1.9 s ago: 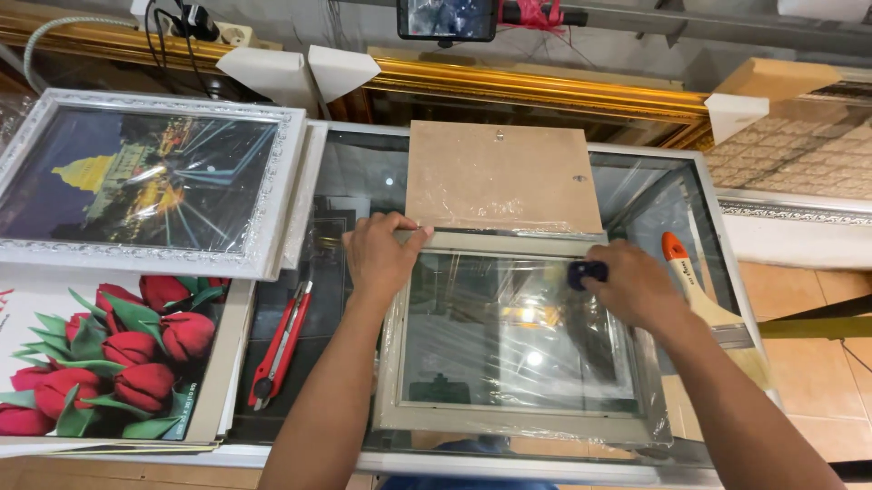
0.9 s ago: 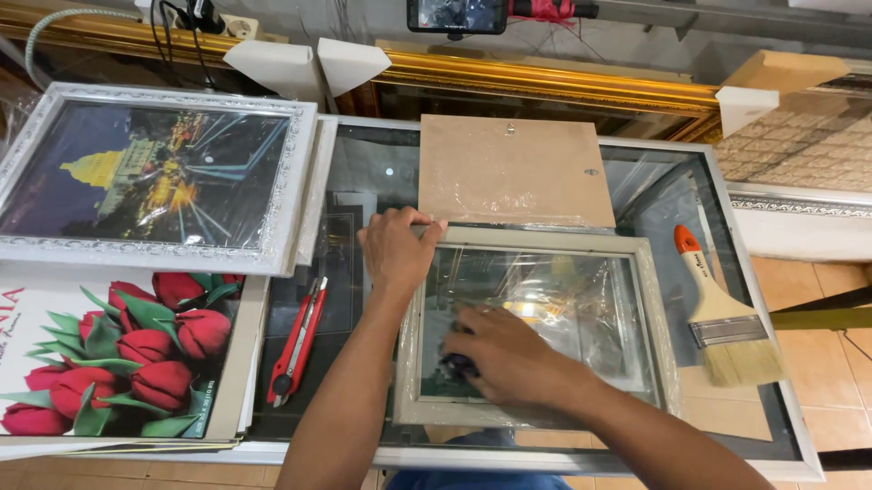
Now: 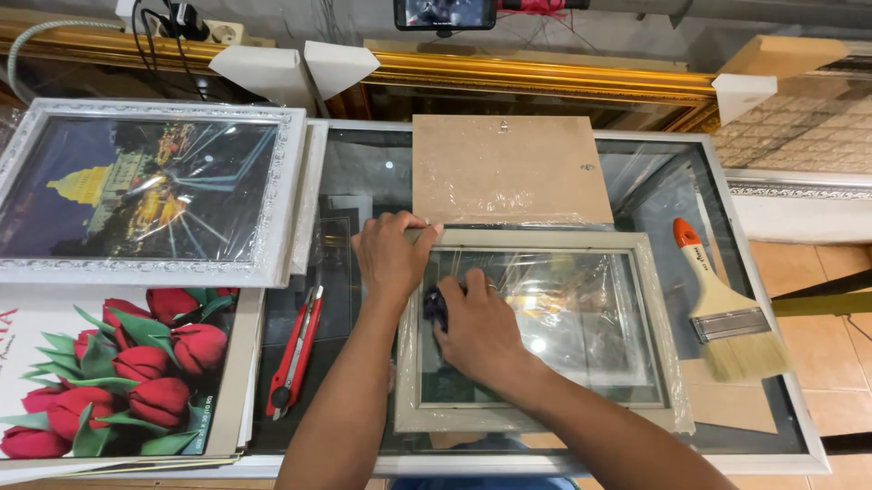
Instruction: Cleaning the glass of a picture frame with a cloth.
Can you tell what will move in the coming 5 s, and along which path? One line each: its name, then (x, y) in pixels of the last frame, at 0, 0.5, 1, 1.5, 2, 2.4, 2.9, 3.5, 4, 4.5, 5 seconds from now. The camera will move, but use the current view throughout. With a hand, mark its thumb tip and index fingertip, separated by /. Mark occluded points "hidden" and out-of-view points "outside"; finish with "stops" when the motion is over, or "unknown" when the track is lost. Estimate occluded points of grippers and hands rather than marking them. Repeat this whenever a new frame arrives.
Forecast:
dark navy cloth: (437, 306) (542, 274) (443, 337) (444, 267) (632, 289) (621, 383) (507, 369) (618, 283) (592, 250) (561, 295) (535, 369)
left hand: (438, 233)/(423, 234) (431, 229)/(423, 233) (426, 220)/(418, 236) (432, 219)/(418, 234) (439, 228)/(424, 237) stops
right hand: (441, 324)/(448, 293) (542, 288)/(555, 267) (454, 357)/(445, 333) (452, 271)/(447, 257) (642, 300)/(625, 282) (625, 397)/(609, 379) (516, 379)/(509, 368) (623, 294)/(626, 282) (601, 257)/(604, 246) (573, 305)/(577, 294) (544, 371)/(553, 367)

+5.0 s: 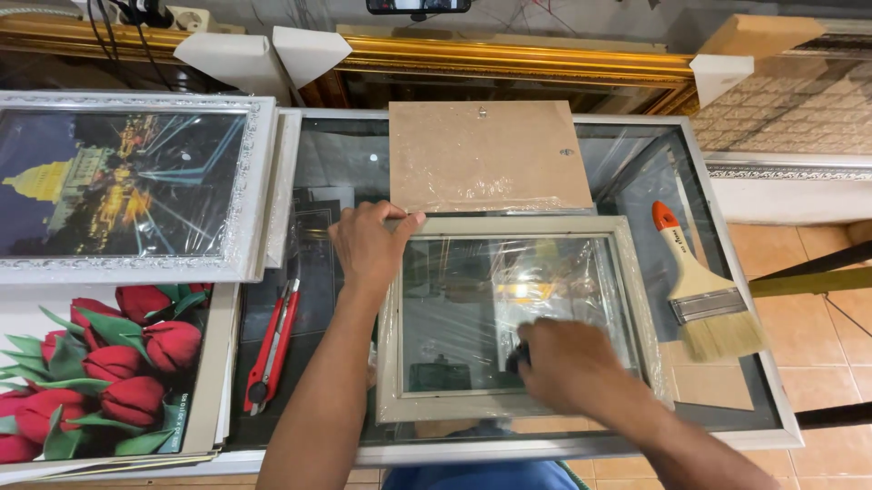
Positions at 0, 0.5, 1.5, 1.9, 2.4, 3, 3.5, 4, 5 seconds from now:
dark navy cloth: (518, 358) (492, 370) (435, 248) (422, 324) (407, 343) (410, 260) (609, 252) (473, 254) (444, 260)
left hand: (421, 219)/(406, 224) (422, 218)/(404, 225) (423, 223)/(405, 225) (400, 212)/(395, 220) (396, 221)/(391, 204) (401, 224)/(395, 225) (412, 225)/(400, 230) stops
right hand: (526, 360)/(535, 356) (506, 388)/(511, 379) (443, 249)/(453, 241) (434, 328)/(438, 320) (422, 352)/(424, 341) (418, 266)/(415, 248) (615, 266)/(613, 248) (476, 265)/(486, 250) (449, 272)/(453, 255)

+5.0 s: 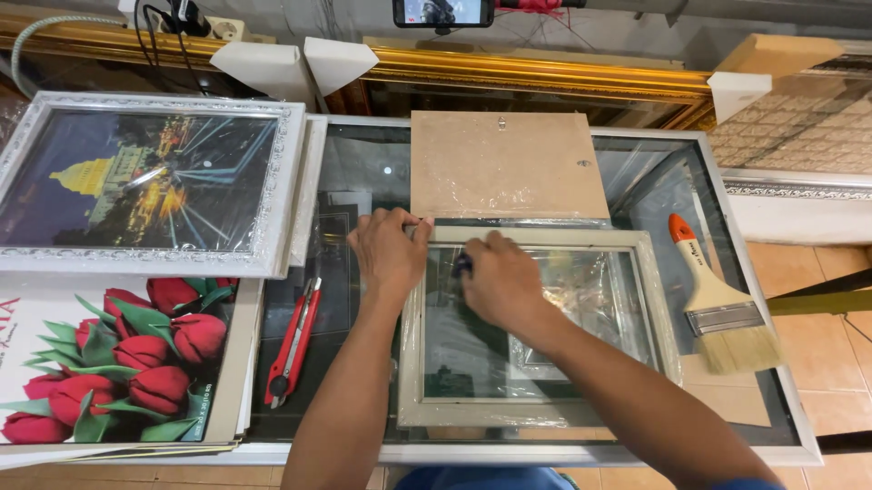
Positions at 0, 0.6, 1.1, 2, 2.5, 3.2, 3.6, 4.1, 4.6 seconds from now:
dark navy cloth: (463, 263) (610, 274) (470, 277) (462, 280) (486, 277) (475, 367) (524, 273) (527, 303) (526, 318)
left hand: (430, 225)/(417, 229) (428, 223)/(418, 226) (428, 224)/(417, 227) (430, 221)/(418, 226) (427, 223)/(416, 226) (422, 209)/(412, 210) (543, 292)/(519, 255) (521, 281)/(545, 260) (528, 300)/(554, 264)
right hand: (468, 274)/(472, 257) (616, 289)/(625, 274) (474, 287)/(482, 269) (468, 303)/(480, 280) (498, 293)/(503, 262) (478, 373)/(452, 347) (526, 297)/(531, 244) (543, 304)/(538, 280) (532, 302)/(522, 276)

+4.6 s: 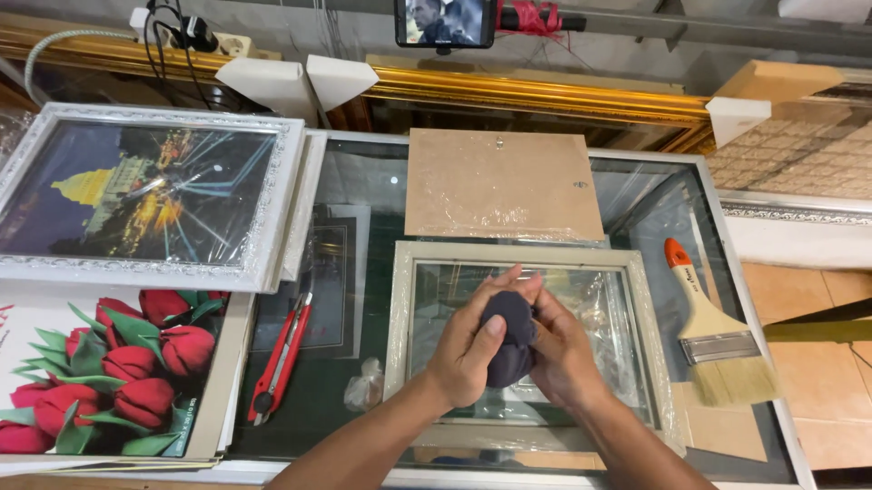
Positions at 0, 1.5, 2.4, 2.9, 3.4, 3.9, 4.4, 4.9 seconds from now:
dark navy cloth: (508, 338) (448, 270) (441, 279) (605, 288) (440, 306) (601, 295) (439, 273) (537, 335)
left hand: (505, 321)/(535, 284) (461, 283)/(441, 278) (449, 295)/(425, 291) (624, 313)/(609, 295) (446, 325)/(427, 319) (625, 323)/(611, 314) (445, 288)/(423, 290) (647, 291)/(632, 296)
right hand: (518, 321)/(509, 295) (641, 247)/(624, 235) (627, 266)/(623, 245) (637, 259)/(624, 242) (627, 268)/(622, 246) (628, 268)/(620, 244) (633, 267)/(622, 246) (653, 245)/(625, 241)

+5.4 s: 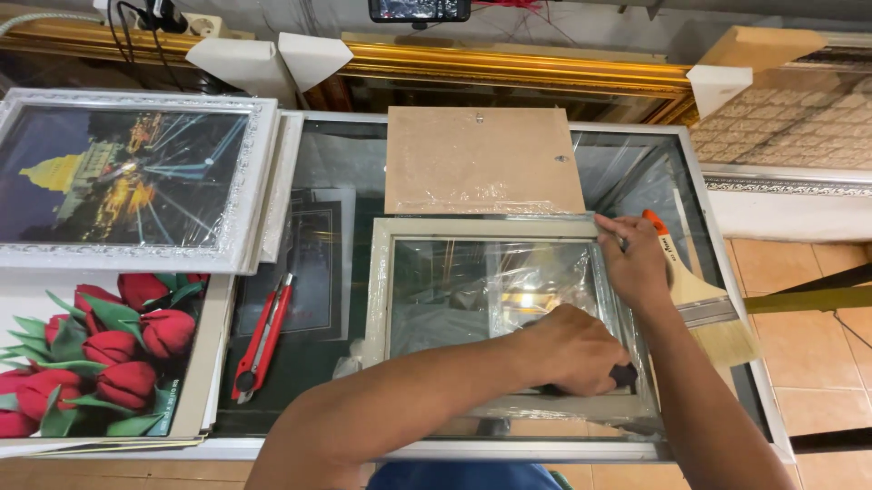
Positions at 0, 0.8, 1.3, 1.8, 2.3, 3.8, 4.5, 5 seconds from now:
dark navy cloth: (620, 374) (498, 373) (530, 296) (550, 271) (438, 271) (571, 261) (572, 263) (399, 250)
left hand: (605, 380)/(599, 371) (504, 350)/(497, 362) (518, 318)/(518, 301) (563, 293)/(558, 289) (434, 283)/(424, 284) (387, 216)/(384, 219) stops
right hand: (601, 240)/(597, 220) (603, 241)/(594, 220) (605, 242)/(596, 220) (617, 229)/(599, 217) (618, 228)/(599, 220) (561, 278)/(575, 248) (573, 280)/(578, 254) (405, 263)/(400, 240)

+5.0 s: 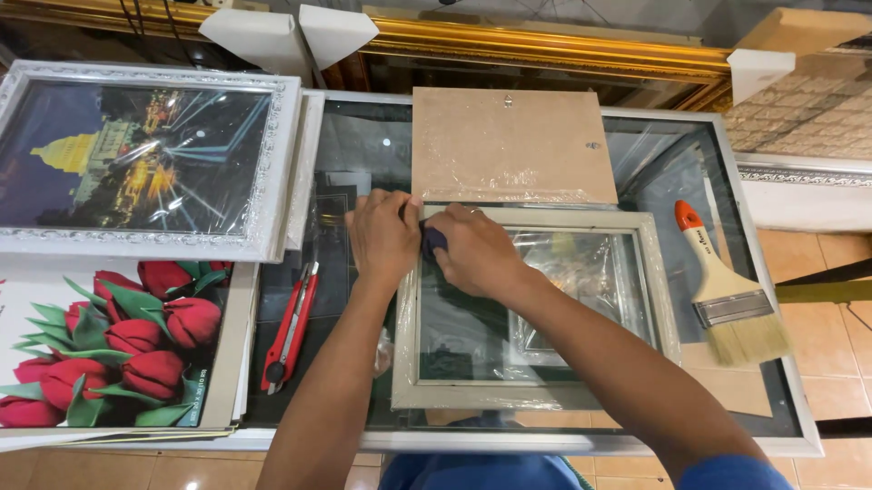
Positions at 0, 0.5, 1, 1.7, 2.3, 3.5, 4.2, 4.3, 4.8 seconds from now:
dark navy cloth: (433, 240) (613, 356) (445, 269) (626, 335) (501, 299) (442, 263) (622, 274) (621, 325) (438, 336)
right hand: (439, 253)/(434, 229) (637, 381)/(608, 357) (458, 284)/(444, 257) (630, 360)/(628, 327) (503, 320)/(507, 289) (449, 276)/(448, 260) (634, 288)/(618, 269) (641, 343)/(621, 324) (460, 348)/(438, 342)

